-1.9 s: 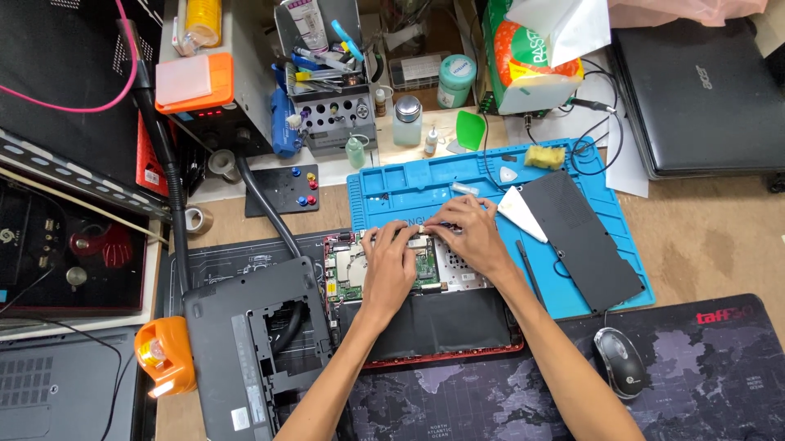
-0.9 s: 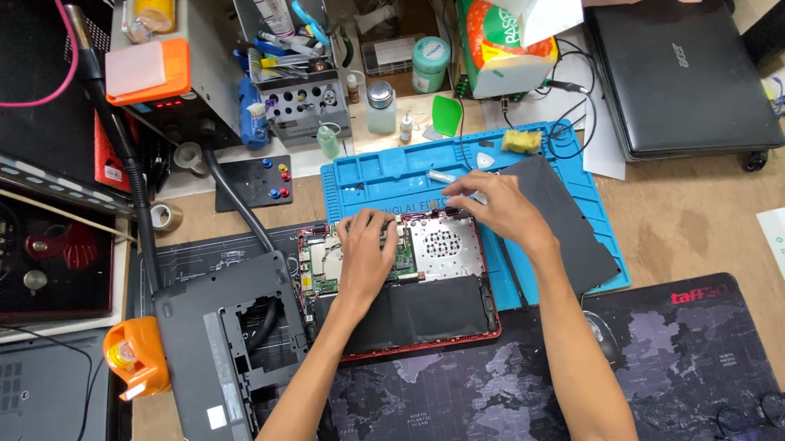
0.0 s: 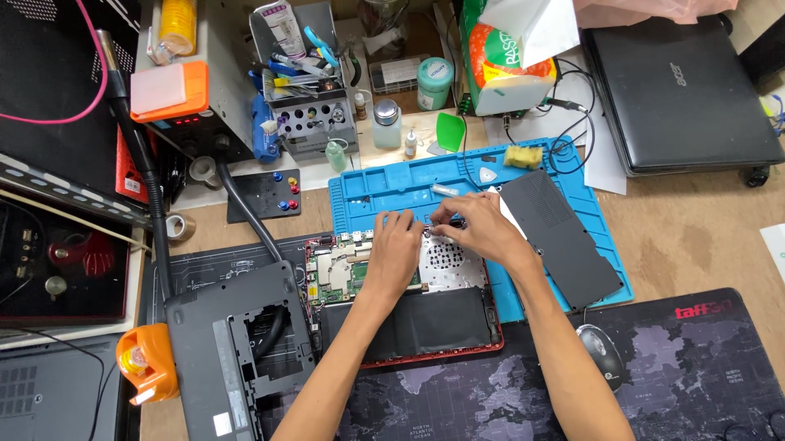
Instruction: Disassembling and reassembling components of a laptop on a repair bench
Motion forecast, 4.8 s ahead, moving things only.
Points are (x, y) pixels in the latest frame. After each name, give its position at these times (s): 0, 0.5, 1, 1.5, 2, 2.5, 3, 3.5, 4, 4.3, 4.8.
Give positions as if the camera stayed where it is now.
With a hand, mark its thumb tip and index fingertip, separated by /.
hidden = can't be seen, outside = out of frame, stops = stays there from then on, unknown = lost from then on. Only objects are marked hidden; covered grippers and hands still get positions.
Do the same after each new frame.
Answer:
left hand: (416, 234)/(421, 233) (419, 236)/(421, 238) (424, 237)/(423, 234) (421, 236)/(424, 234) (422, 234)/(424, 234) (435, 232)/(435, 222) stops
right hand: (433, 233)/(434, 227) (435, 236)/(436, 231) (441, 229)/(442, 222) (441, 230)/(437, 224) (438, 229)/(438, 222) (440, 230)/(437, 221) stops

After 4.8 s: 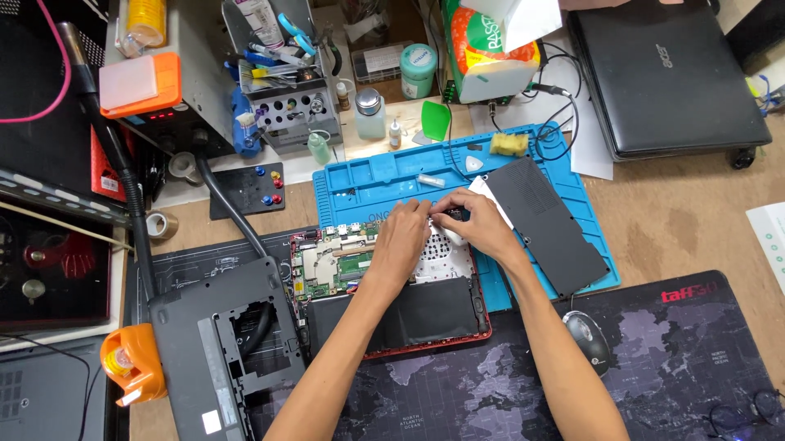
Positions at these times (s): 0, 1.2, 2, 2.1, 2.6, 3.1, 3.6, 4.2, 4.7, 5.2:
left hand: (422, 221)/(427, 216) (423, 219)/(422, 216) (416, 226)/(417, 216) (416, 229)/(418, 217) (420, 230)/(422, 217) (424, 235)/(423, 220) (424, 235)/(422, 220) (423, 236)/(421, 222) (380, 267)/(371, 227) (271, 311)/(254, 251)
right hand: (431, 218)/(428, 211) (424, 218)/(424, 210) (421, 222)/(420, 209) (421, 223)/(421, 209) (423, 223)/(422, 209) (423, 225)/(422, 211) (422, 225)/(421, 212) (423, 225)/(422, 213) (424, 225)/(422, 210) (413, 255)/(421, 219)

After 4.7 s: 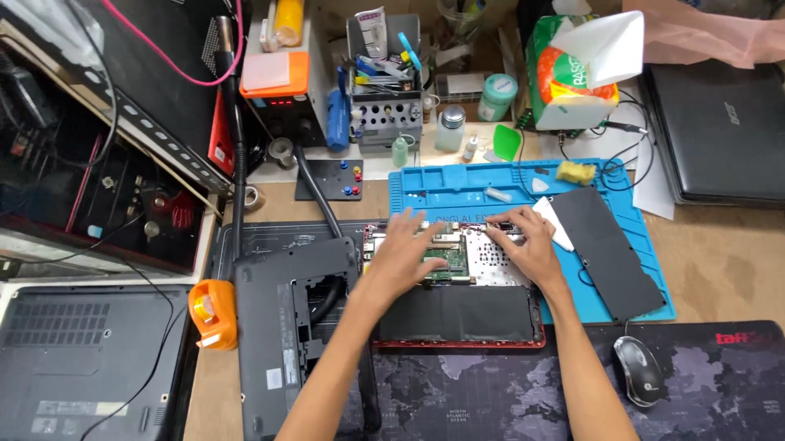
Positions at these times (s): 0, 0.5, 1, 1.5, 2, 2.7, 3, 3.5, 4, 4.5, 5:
black laptop bottom cover with cutouts: (302, 339) (306, 336) (313, 344) (394, 313) (452, 309) (458, 323) (459, 318) (459, 318) (461, 323) (442, 295) (443, 284)
left hand: (444, 264)/(441, 227) (338, 288)/(334, 231) (329, 273)/(321, 227) (336, 255)/(300, 241) (355, 284)/(347, 256) (366, 318)/(357, 281) (365, 315)/(363, 294) (364, 315)/(363, 292) (371, 325)/(366, 296) (357, 295)/(350, 273) (359, 288)/(353, 269)
right hand: (488, 233)/(487, 220) (478, 257)/(491, 225) (446, 367)/(432, 346) (504, 360)/(501, 322) (555, 316)/(553, 295) (558, 314)/(556, 303) (559, 314)/(558, 302) (560, 314)/(557, 303) (557, 317)/(554, 310) (535, 299)/(536, 288) (529, 280)/(529, 272)

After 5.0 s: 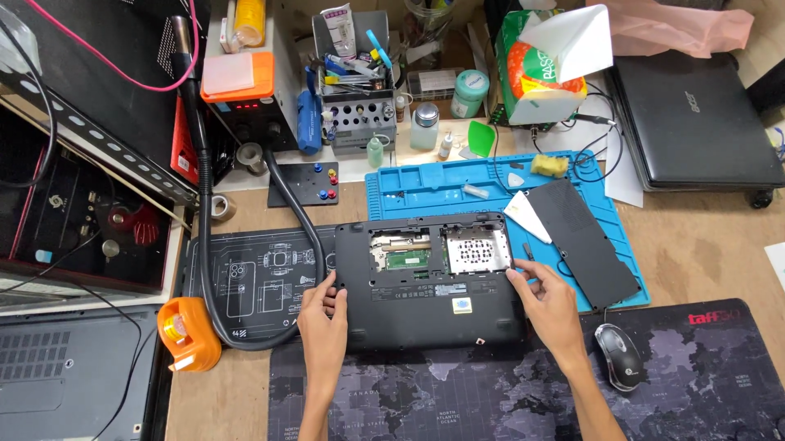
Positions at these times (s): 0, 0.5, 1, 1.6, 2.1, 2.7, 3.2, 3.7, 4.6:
left hand: (341, 292)/(334, 272) (346, 295)/(335, 271) (345, 301)/(340, 276) (344, 304)/(344, 282) stops

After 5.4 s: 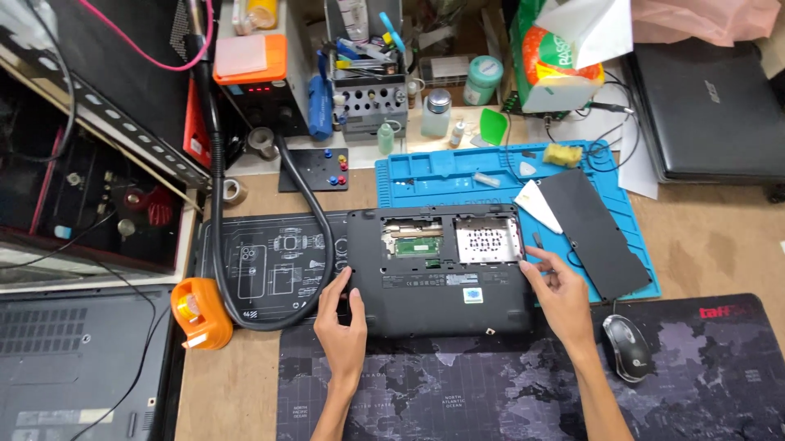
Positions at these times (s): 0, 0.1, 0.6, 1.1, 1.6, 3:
left hand: (354, 292)/(351, 270) (354, 292)/(351, 270) (357, 292)/(352, 269) (355, 293)/(351, 269) (359, 293)/(354, 269) (363, 266)/(359, 232)
right hand: (526, 264)/(526, 249) (527, 264)/(526, 249) (541, 264)/(540, 244) (544, 266)/(545, 232) (543, 260)/(542, 236) (537, 262)/(545, 236)

